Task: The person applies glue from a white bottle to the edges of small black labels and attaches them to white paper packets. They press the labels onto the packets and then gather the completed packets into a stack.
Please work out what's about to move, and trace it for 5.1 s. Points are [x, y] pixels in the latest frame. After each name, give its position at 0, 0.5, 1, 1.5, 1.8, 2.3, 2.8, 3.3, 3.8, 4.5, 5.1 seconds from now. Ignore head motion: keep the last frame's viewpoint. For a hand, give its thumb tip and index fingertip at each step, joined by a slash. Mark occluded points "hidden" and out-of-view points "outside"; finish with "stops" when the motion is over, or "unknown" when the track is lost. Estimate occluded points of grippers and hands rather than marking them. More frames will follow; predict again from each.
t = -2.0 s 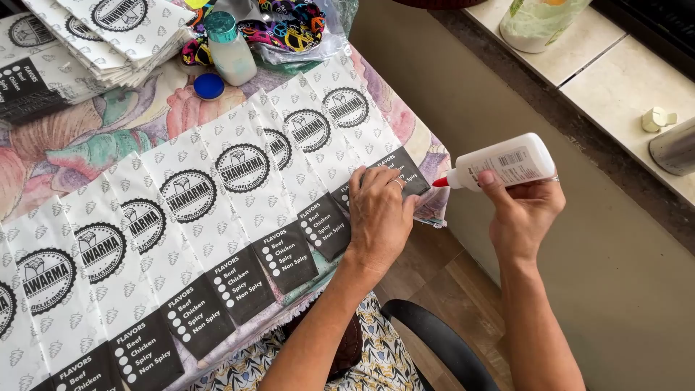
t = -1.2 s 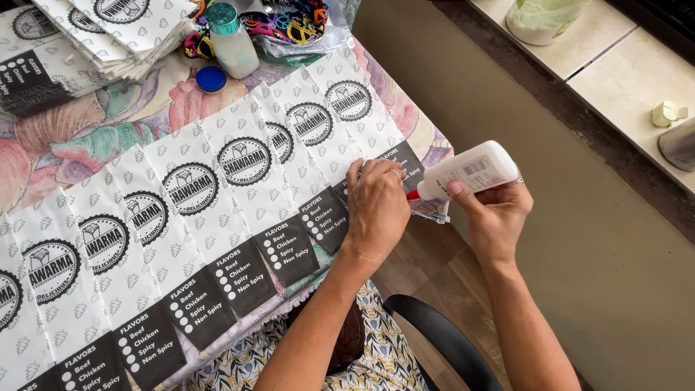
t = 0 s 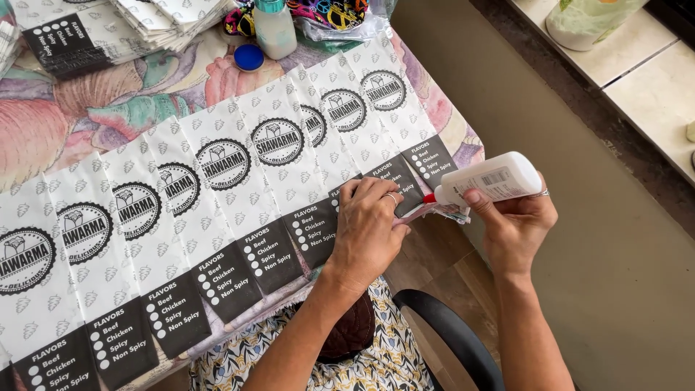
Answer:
white glue bottle with red tip: [489, 180] [505, 179] [485, 178] [497, 175] [463, 191] [421, 209] [439, 204] [418, 208] [436, 204] [408, 216] [399, 220]
left hand: [405, 229]/[400, 204] [407, 205]/[401, 198] [391, 201]/[396, 202] [390, 200]/[398, 198] [357, 226]/[359, 226] [367, 247]/[361, 230] [372, 238]/[361, 228] [352, 224]/[360, 221] [318, 244]/[318, 244] [332, 261]/[320, 251] [310, 255]/[319, 250]
right hand: [470, 193]/[496, 179] [485, 190]/[507, 181] [468, 191]/[493, 177] [481, 184]/[505, 171] [447, 203]/[472, 185] [403, 228]/[429, 203] [420, 218]/[445, 200] [403, 227]/[425, 204] [420, 217]/[444, 194] [390, 239]/[410, 218] [382, 241]/[404, 214]

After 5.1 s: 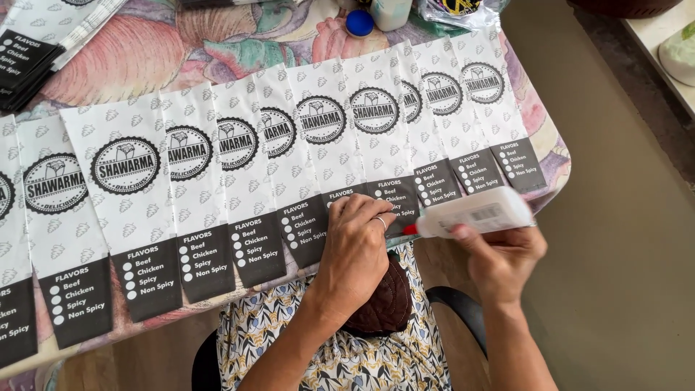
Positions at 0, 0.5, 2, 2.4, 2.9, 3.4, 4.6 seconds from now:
white glue bottle with red tip: [475, 214] [445, 213] [411, 220] [469, 213] [393, 217] [388, 223] [377, 230]
left hand: [383, 227]/[392, 224] [358, 252]/[355, 233] [341, 238]/[353, 236] [351, 246]/[357, 235] [320, 264]/[312, 241] [322, 269]/[313, 240] [263, 273]/[258, 258]
right hand: [452, 231]/[480, 209] [428, 230]/[448, 218] [393, 240]/[416, 213] [456, 226]/[477, 223] [379, 240]/[396, 232] [376, 245]/[391, 227] [369, 251]/[383, 241]

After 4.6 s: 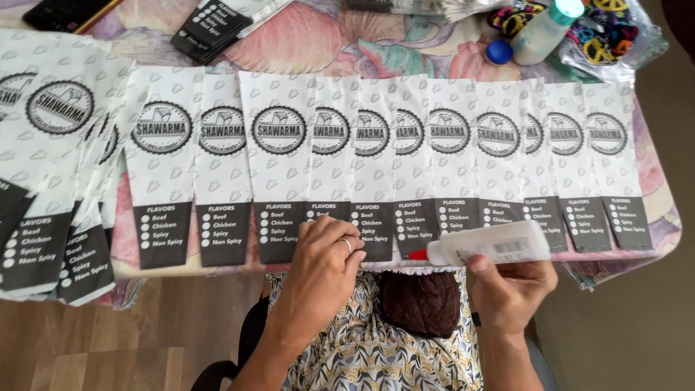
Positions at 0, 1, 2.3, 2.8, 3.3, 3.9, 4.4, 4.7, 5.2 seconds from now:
white glue bottle with red tip: [488, 245] [446, 243] [377, 235] [386, 231] [425, 229] [313, 233] [361, 229] [325, 230] [355, 223]
left hand: [363, 255]/[362, 240] [368, 254]/[364, 239] [318, 266]/[321, 247] [315, 249]/[324, 244] [298, 246]/[303, 230] [271, 277]/[273, 254] [276, 259]/[276, 249] [259, 256]/[275, 251] [220, 252]/[224, 249]
right hand: [476, 262]/[489, 257] [430, 262]/[451, 247] [364, 253]/[384, 224] [372, 248]/[394, 224] [412, 247]/[428, 230] [303, 255]/[316, 219] [350, 250]/[371, 217] [314, 253]/[332, 219] [339, 242]/[359, 210]

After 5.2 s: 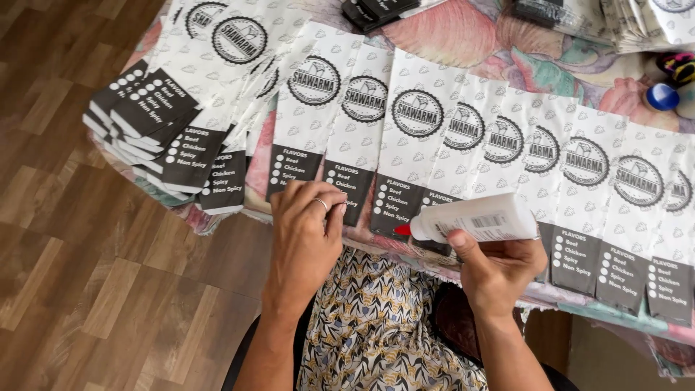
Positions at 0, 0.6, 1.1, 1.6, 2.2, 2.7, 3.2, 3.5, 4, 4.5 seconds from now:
white glue bottle with red tip: [474, 219] [367, 195] [414, 204] [403, 206] [357, 186] [325, 176] [306, 174] [357, 180] [328, 184] [305, 174]
left hand: [337, 207]/[342, 205] [322, 233]/[327, 212] [329, 218]/[331, 207] [314, 214]/[334, 208] [278, 205]/[280, 193] [274, 221]/[278, 194] [275, 218]/[275, 198] [277, 208]/[278, 192] [269, 206]/[279, 194] [259, 206]/[275, 196]
right hand: [452, 233]/[481, 209] [355, 215]/[375, 184] [395, 223]/[423, 195] [390, 223]/[411, 195] [341, 209]/[364, 178] [314, 199]/[327, 169] [291, 196]/[308, 163] [345, 203]/[367, 172] [316, 204]/[332, 175] [307, 200]/[322, 171]

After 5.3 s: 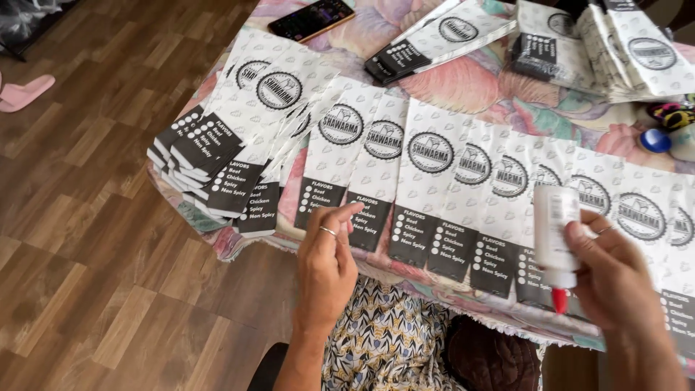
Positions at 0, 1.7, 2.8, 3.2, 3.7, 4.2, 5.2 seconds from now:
white glue bottle with red tip: [557, 239] [570, 90] stops
left hand: [342, 231]/[356, 206] [502, 358]/[495, 355] outside outside outside outside outside
right hand: [572, 230]/[560, 219] [475, 385]/[475, 360] outside outside outside outside outside

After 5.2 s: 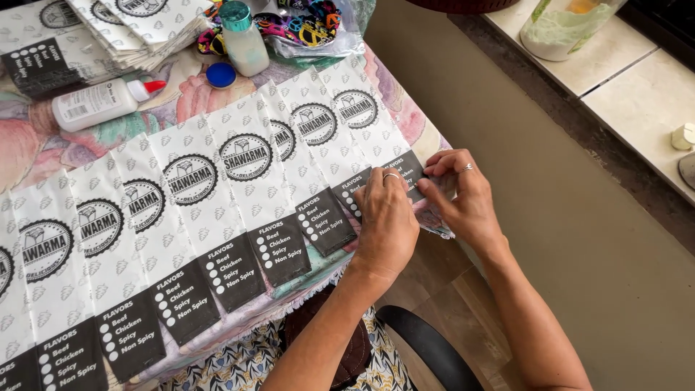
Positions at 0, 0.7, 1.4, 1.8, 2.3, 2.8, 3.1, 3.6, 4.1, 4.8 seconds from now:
left hand: [409, 201]/[405, 193] [413, 198]/[405, 189] [375, 229]/[373, 219] [369, 228]/[370, 225] [376, 228]/[375, 228] [375, 224]/[366, 225] [371, 229]/[368, 227] [378, 228]/[370, 220] [373, 251]/[366, 234] [336, 256]/[334, 244]
right hand: [419, 181]/[435, 176] [417, 183]/[433, 176] [395, 213]/[392, 202] [395, 213]/[392, 211] [396, 209]/[396, 210] [381, 210]/[394, 201] [389, 201]/[394, 199] [390, 199]/[391, 196] [398, 198]/[391, 200] [356, 235]/[352, 228]

